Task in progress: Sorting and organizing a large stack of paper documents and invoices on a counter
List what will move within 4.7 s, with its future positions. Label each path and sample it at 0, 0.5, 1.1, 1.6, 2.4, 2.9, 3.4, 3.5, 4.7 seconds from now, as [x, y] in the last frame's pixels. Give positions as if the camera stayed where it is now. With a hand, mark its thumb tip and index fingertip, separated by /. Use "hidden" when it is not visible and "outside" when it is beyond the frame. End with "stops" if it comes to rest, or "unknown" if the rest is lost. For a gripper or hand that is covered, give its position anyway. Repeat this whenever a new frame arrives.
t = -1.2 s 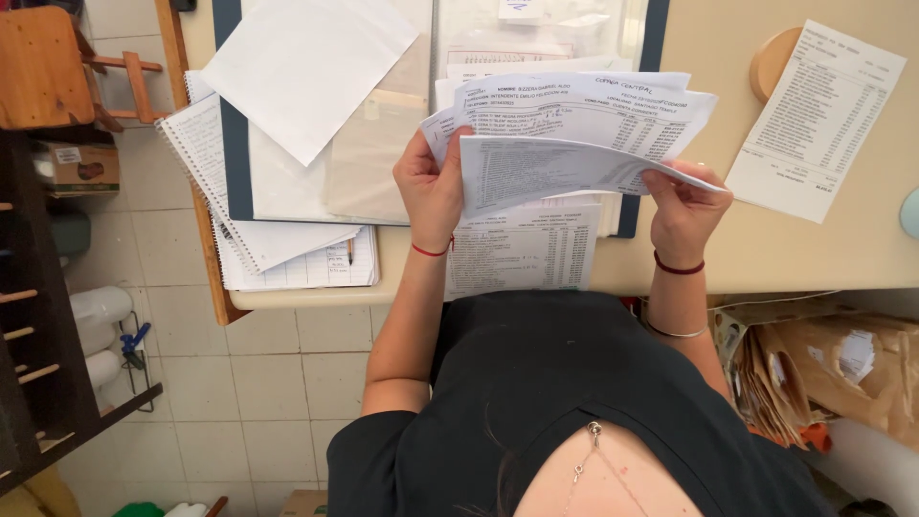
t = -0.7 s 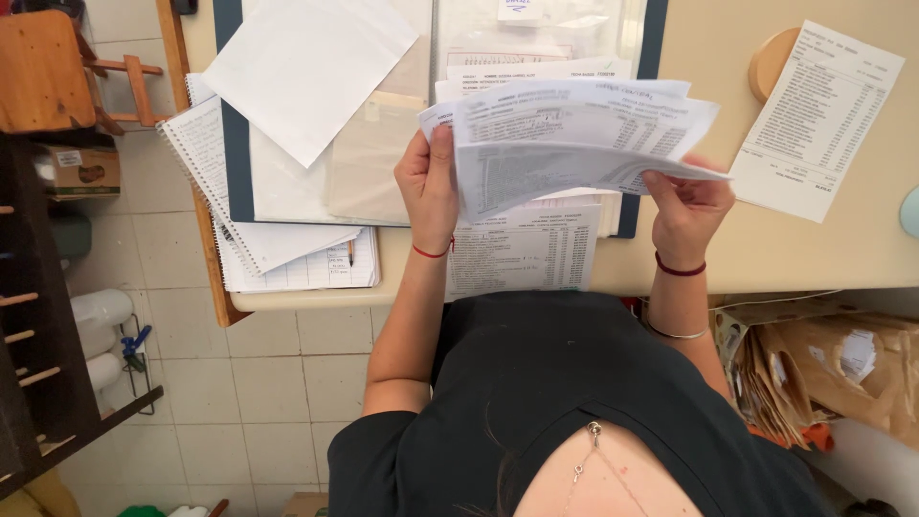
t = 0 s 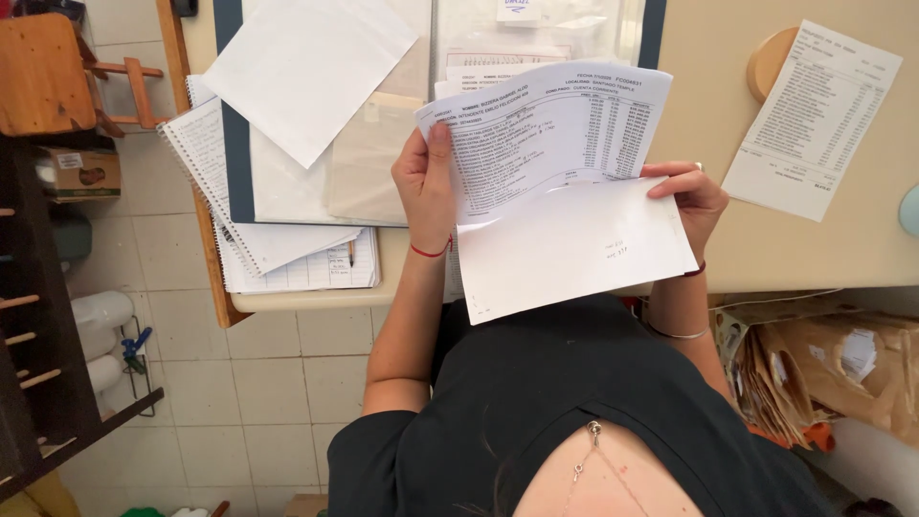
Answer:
stack of printed invoices: [574, 247] [578, 245] [819, 78] [656, 5] [546, 58] [520, 53] stops
printed invoice sheet: [549, 136] [550, 135] [461, 121] [530, 187] [559, 211] [526, 152] [531, 155] [531, 156] [526, 98]
invoice with green highlight: [452, 280] [452, 280] [452, 280] [452, 280] [452, 280] [452, 280] [452, 280] [518, 249] [541, 164]
left hand: [434, 127]/[452, 129] [436, 126]/[455, 126] [353, 154]/[339, 134] [467, 125]/[456, 129] [485, 187]/[482, 168] [457, 107]/[451, 117] [456, 114]/[448, 122] [455, 114]/[448, 122] [447, 108]/[446, 107]
right hand: [637, 189]/[650, 197] [637, 188]/[651, 197] [757, 126]/[778, 128] [645, 16]/[672, 8] [618, 91]/[627, 62] [660, 95]/[634, 101] [588, 221]/[590, 213] [580, 247]/[583, 232] [599, 160]/[606, 140]

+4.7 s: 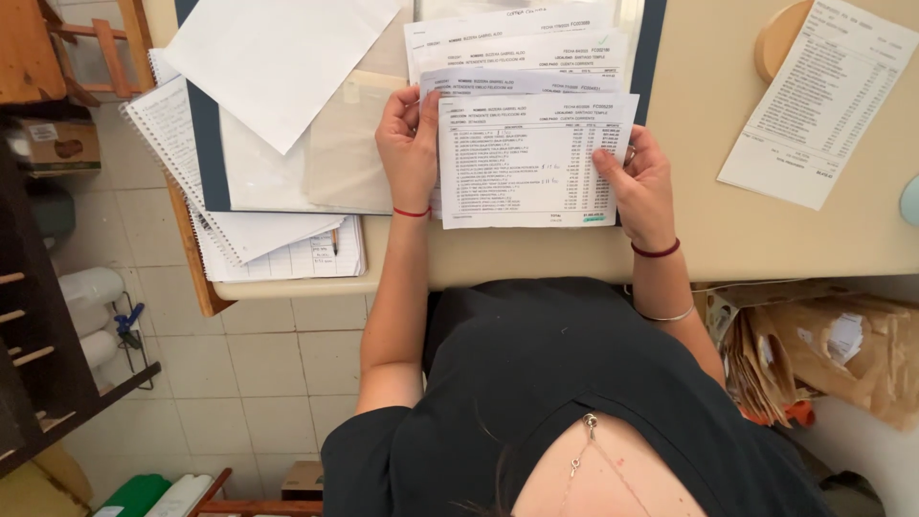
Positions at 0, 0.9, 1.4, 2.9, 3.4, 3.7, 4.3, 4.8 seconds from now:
stack of printed invoices: [511, 37] [511, 37] [511, 37] [638, 118] [557, 104] [524, 155] [531, 160] [520, 151]
printed invoice sheet: [520, 83] [521, 83] [454, 136] hidden hidden hidden hidden hidden
invoice with green highlight: [534, 161] [533, 159] [566, 153] hidden hidden hidden hidden hidden
blank white sheet: [281, 53] [281, 53] [281, 53] [281, 53] [281, 53] [279, 27] [427, 54] [392, 76]
left hand: [434, 95]/[433, 92] [435, 95]/[435, 93] [406, 101]/[398, 100] [536, 151]/[538, 120] [407, 102]/[347, 44] [344, 83]/[318, 48] [366, 77]/[359, 61] [319, 97]/[305, 83]
right hand: [597, 152]/[605, 130] [596, 150]/[602, 130] [634, 139]/[650, 125] [672, 135]/[697, 101] [614, 129]/[624, 108] [576, 150]/[584, 113] [584, 129]/[636, 76] [567, 146]/[613, 100]

